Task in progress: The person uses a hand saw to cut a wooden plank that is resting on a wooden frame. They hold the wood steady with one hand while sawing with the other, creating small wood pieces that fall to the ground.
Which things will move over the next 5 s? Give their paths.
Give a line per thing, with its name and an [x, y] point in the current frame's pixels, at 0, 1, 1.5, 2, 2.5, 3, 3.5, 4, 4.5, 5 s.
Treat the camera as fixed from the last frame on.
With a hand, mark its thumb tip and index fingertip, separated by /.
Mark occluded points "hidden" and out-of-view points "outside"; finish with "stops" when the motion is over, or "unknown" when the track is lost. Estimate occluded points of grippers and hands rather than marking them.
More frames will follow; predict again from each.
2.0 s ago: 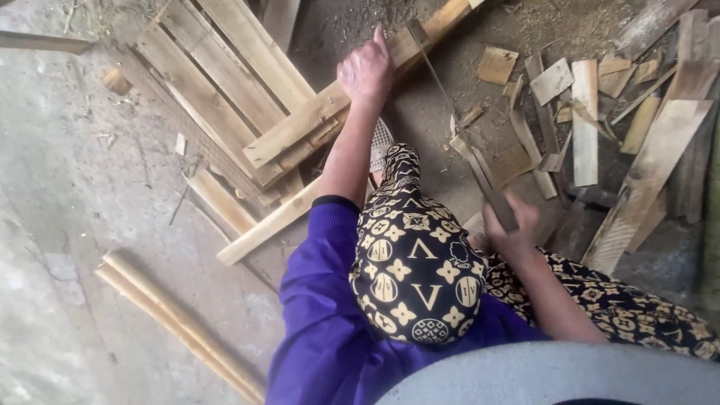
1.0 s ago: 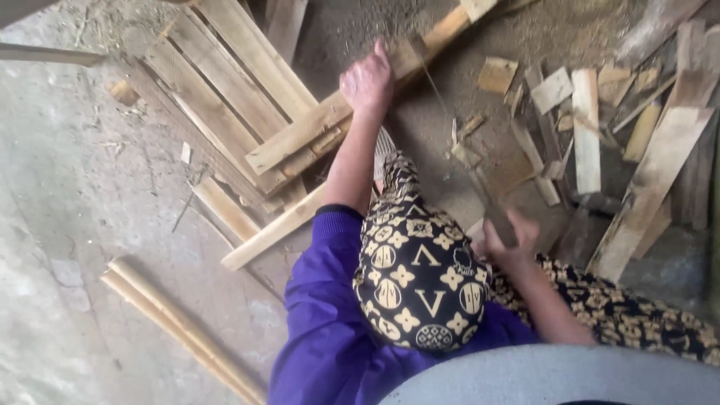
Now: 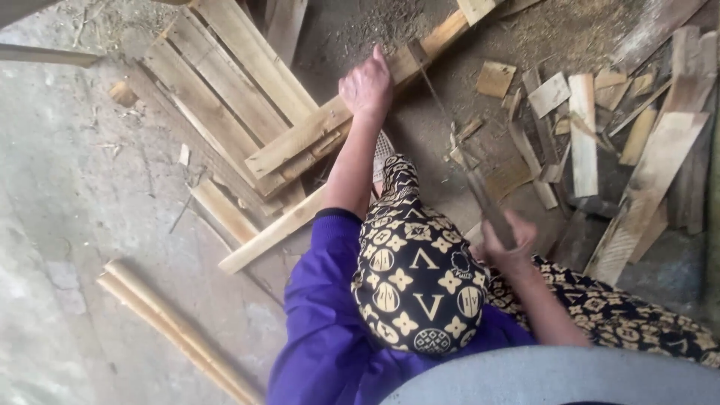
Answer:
hand saw with wooden handle: [454, 133] [455, 145] [466, 118] [453, 114] [442, 105] [436, 74] [435, 88] [436, 93] [462, 127] [534, 111]
left hand: [377, 44]/[382, 82] [377, 45]/[381, 78] [381, 45]/[386, 83] [384, 45]/[388, 84] [376, 41]/[380, 83] [382, 43]/[383, 81] [380, 41]/[383, 82] [381, 43]/[382, 83] [384, 42]/[383, 78] [405, 100]/[393, 65]
right hand: [484, 213]/[484, 228] [483, 225]/[481, 234] [509, 201]/[515, 210] [492, 190]/[499, 204] [475, 181]/[483, 201] [463, 157]/[466, 169] [464, 172]/[467, 184] [467, 172]/[469, 182] [502, 211]/[512, 229] [529, 180]/[536, 196]

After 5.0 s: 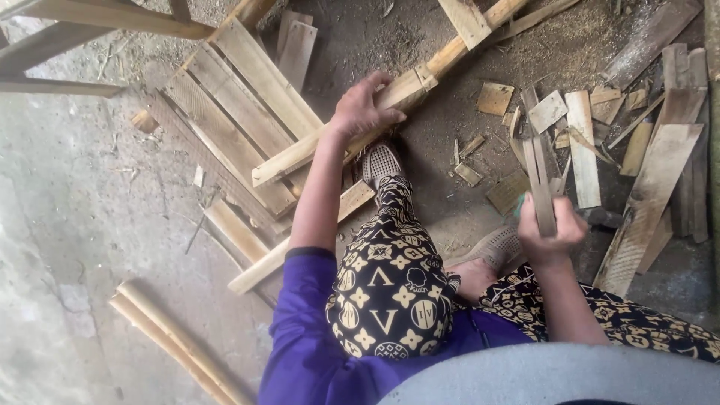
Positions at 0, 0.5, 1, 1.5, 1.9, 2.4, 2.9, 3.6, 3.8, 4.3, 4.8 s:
hand saw with wooden handle: [529, 126] [504, 87] [490, 72] stops
long wooden plank: [342, 126] [360, 131] [386, 171] [371, 172] [352, 168] [349, 173] [352, 174] [360, 175] [360, 177] [360, 170] [280, 154]
small square wood offcut: hidden hidden [473, 106] [464, 119] [435, 107] [426, 108] [430, 88] hidden hidden hidden [442, 112]
left hand: [406, 118]/[394, 87] [409, 103]/[410, 117] [442, 131]/[445, 159] [436, 148]/[427, 155] [413, 138]/[402, 145] [406, 144]/[395, 144] [407, 146]/[396, 152] [407, 147]/[401, 148] [412, 148]/[404, 149] [399, 150]/[394, 103] [313, 132]/[304, 94]
right hand: [527, 190]/[535, 206] [479, 189]/[493, 181] [486, 100]/[475, 98] [457, 91]/[451, 112] [433, 113]/[430, 109] [422, 107]/[422, 100] [434, 88]/[424, 81] [427, 97]/[421, 105] [426, 97]/[421, 107] [446, 84]/[439, 92] [464, 181]/[494, 155]

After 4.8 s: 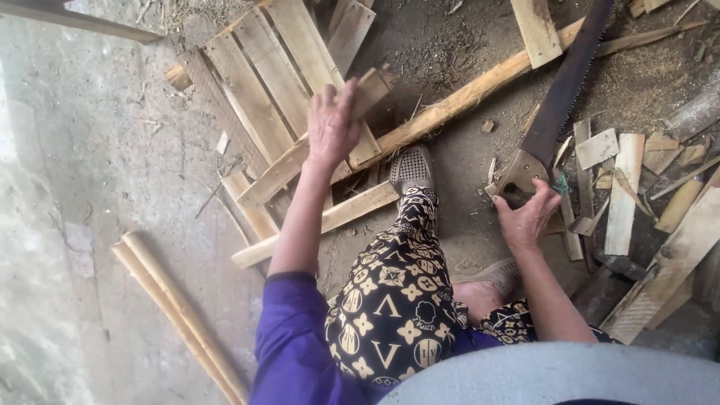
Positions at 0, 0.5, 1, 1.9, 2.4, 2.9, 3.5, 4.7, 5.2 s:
hand saw with wooden handle: [557, 104] [551, 120] [549, 124] [389, 198] [375, 184] [392, 177] [393, 177] [400, 210] [401, 186]
long wooden plank: [315, 139] [308, 148] [300, 137] [294, 136] [293, 138] [299, 137] [298, 139] [307, 149] [314, 155]
left hand: [352, 122]/[353, 81] [353, 104]/[334, 90] [359, 102]/[340, 83] [341, 85]/[334, 82] [342, 81]/[333, 90] [338, 70]/[338, 82] [335, 78]/[338, 89] [351, 96]/[353, 102] [358, 93]/[353, 97]
right hand: [494, 201]/[533, 182] [507, 201]/[532, 181] [504, 199]/[514, 199] [445, 234]/[457, 242] [435, 220]/[442, 194] [436, 228]/[440, 197] [441, 221]/[442, 193] [454, 261]/[455, 261] [460, 239]/[458, 242]

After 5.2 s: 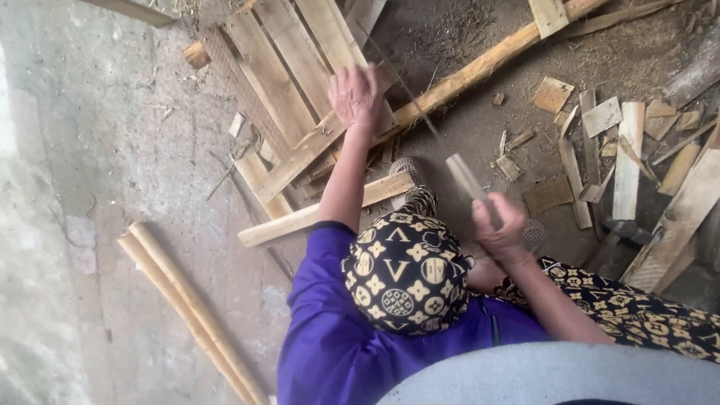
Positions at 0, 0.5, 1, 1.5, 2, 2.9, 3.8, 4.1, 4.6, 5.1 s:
hand saw with wooden handle: [432, 127] [443, 140] [445, 140] [422, 115] [423, 117] [405, 89] [387, 113] [460, 109] [436, 125] [430, 120]
long wooden plank: [326, 133] [332, 138] [334, 137] [320, 126] [318, 126] [317, 123] [314, 117] [321, 118] [318, 110] [309, 106]
left hand: [370, 68]/[363, 75] [386, 111]/[375, 78] [387, 109]/[377, 90] [363, 77]/[358, 83] [357, 65]/[343, 76] [354, 76]/[353, 83] [356, 73]/[354, 80] [390, 90]/[369, 81] [390, 87]/[373, 76] [368, 78]/[365, 69]
right hand: [477, 203]/[475, 207] [493, 214]/[498, 214] [496, 214]/[501, 216] [468, 183]/[470, 189] [465, 183]/[469, 189] [441, 165]/[443, 175] [422, 183]/[424, 181] [485, 189]/[490, 198] [476, 200]/[481, 207] [467, 193]/[472, 199]

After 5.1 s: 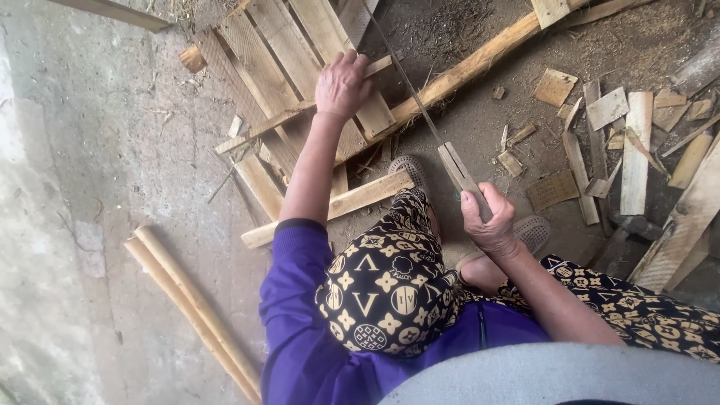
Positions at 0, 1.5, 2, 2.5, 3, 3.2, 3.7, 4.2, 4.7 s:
hand saw with wooden handle: [428, 119] [415, 99] [420, 105] [432, 130] [436, 141] [421, 102] [419, 105] [420, 99] [427, 106]
long wooden plank: [306, 107] [316, 128] [317, 122] [322, 129] [323, 129] [328, 131] [329, 137] [331, 132] [330, 128]
left hand: [366, 78]/[362, 68] [363, 72]/[365, 62] [372, 82]/[372, 73] [378, 91]/[378, 83] [379, 86]/[377, 86] [376, 89]/[377, 83] [378, 88]/[376, 81] [387, 89]/[379, 89] [389, 95]/[381, 89]
right hand: [466, 193]/[472, 199] [454, 163]/[452, 170] [454, 180]/[457, 194] [465, 200]/[468, 217] [470, 214]/[476, 228] [456, 171]/[455, 183] [455, 162]/[459, 179] [459, 168]/[460, 184] [461, 181]/[463, 196]

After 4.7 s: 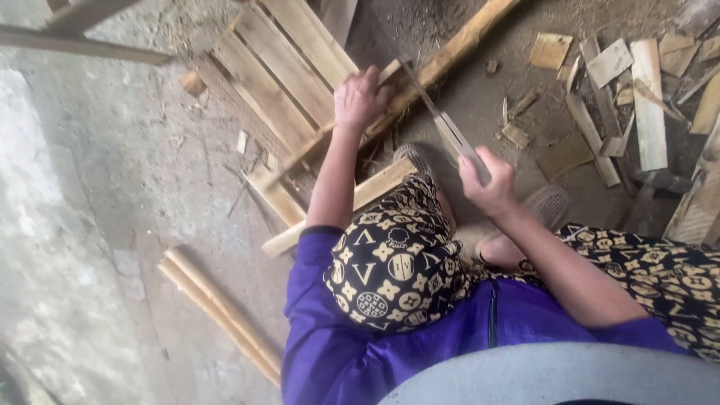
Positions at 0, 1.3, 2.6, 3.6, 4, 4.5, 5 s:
hand saw with wooden handle: [422, 92] [443, 124] [439, 123] [450, 110] [448, 113] stops
left hand: [385, 88]/[377, 84] [388, 85]/[381, 81] [387, 87]/[382, 82] [387, 86]/[373, 59] [389, 94]/[362, 62] [374, 79]/[374, 87] [371, 79]/[363, 84]
right hand: [466, 162]/[471, 176] [490, 196]/[498, 210] [477, 184]/[486, 200] [500, 180]/[509, 188] [496, 180]/[506, 191] [498, 181]/[508, 189] [495, 177]/[506, 185]

